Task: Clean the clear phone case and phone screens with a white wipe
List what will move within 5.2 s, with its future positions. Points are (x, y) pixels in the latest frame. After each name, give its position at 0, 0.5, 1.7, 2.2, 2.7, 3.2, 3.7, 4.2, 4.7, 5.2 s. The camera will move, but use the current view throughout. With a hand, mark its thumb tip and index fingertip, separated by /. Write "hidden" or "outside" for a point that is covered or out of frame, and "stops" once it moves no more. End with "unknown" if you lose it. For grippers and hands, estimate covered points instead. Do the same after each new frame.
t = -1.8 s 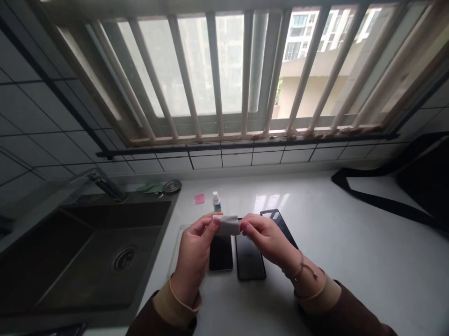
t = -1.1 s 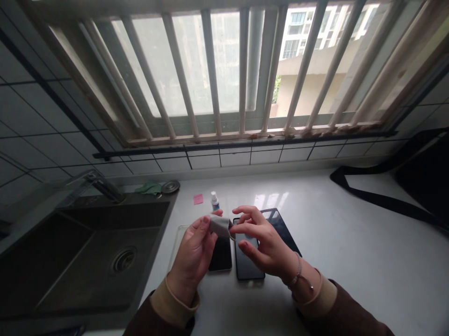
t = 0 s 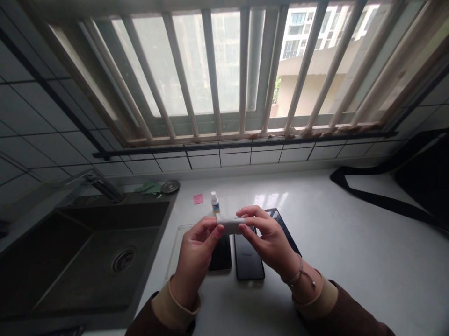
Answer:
white wipe: (231, 226) (234, 229) (230, 225) (230, 227) (230, 226) (234, 231) (236, 232) (235, 231) (240, 225) (237, 227)
clear phone case: (176, 245) (176, 245) (176, 245) (176, 245) (176, 245) (176, 245) (176, 245) (176, 245) (185, 253) (184, 229)
left hand: (223, 227)/(224, 228) (227, 226)/(229, 234) (223, 225)/(224, 226) (221, 224)/(218, 224) (222, 225)/(218, 227) (228, 229)/(223, 231) (230, 229)/(225, 223) (223, 223)/(221, 224) (180, 232)/(175, 244) (173, 219)/(176, 218)
right hand: (241, 228)/(236, 229) (243, 223)/(237, 233) (240, 222)/(239, 225) (240, 223)/(240, 226) (240, 222)/(239, 211) (233, 229)/(230, 231) (231, 234)/(228, 231) (237, 225)/(233, 226) (241, 217)/(237, 222) (238, 221)/(235, 219)

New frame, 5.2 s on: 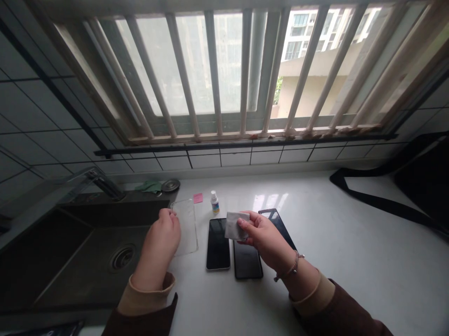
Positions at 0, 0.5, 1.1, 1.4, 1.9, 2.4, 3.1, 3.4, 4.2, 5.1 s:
white wipe: (236, 226) (234, 234) (248, 205) (227, 224) (225, 234) (215, 241) (206, 258) (215, 257) (245, 215) (217, 238)
clear phone case: (184, 227) (218, 244) (233, 253) (234, 259) (232, 261) (219, 248) (208, 243) (211, 243) (217, 257) (220, 254)
left hand: (173, 216)/(176, 216) (220, 222)/(226, 228) (219, 218)/(243, 224) (221, 220)/(244, 218) (223, 223)/(242, 222) (210, 219)/(232, 220) (198, 215)/(219, 213) (201, 215)/(222, 216) (215, 217)/(236, 226) (212, 217)/(231, 219)
right hand: (237, 219)/(234, 217) (240, 228)/(234, 227) (248, 216)/(244, 202) (235, 234)/(221, 220) (230, 234)/(217, 230) (224, 255)/(208, 250) (222, 275)/(204, 275) (228, 275)/(215, 279) (246, 210)/(243, 209) (231, 246)/(213, 239)

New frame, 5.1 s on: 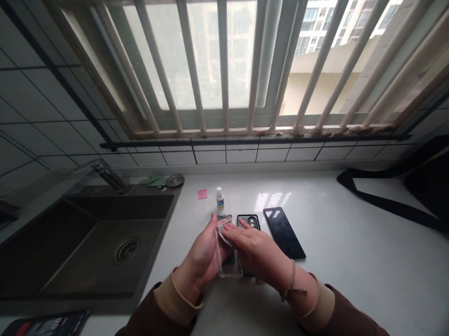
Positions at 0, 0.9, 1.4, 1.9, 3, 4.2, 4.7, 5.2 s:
white wipe: (224, 234) (240, 222) (234, 222) (229, 229) (221, 256) (246, 223) (244, 227) (239, 233)
clear phone case: (229, 250) (216, 235) (235, 251) (223, 239) (207, 231) (210, 227) (191, 234) (193, 238)
left hand: (219, 213)/(238, 215) (201, 208)/(217, 203) (223, 220)/(232, 205) (208, 213)/(221, 203) (186, 211)/(205, 199) (202, 207)/(211, 205) (187, 211)/(191, 213) (199, 218)/(186, 221)
right hand: (238, 242)/(220, 235) (245, 220)/(237, 215) (243, 230)/(227, 220) (240, 234)/(228, 231) (234, 253)/(221, 257) (254, 216)/(249, 215) (251, 224)/(245, 222) (247, 232)/(240, 230)

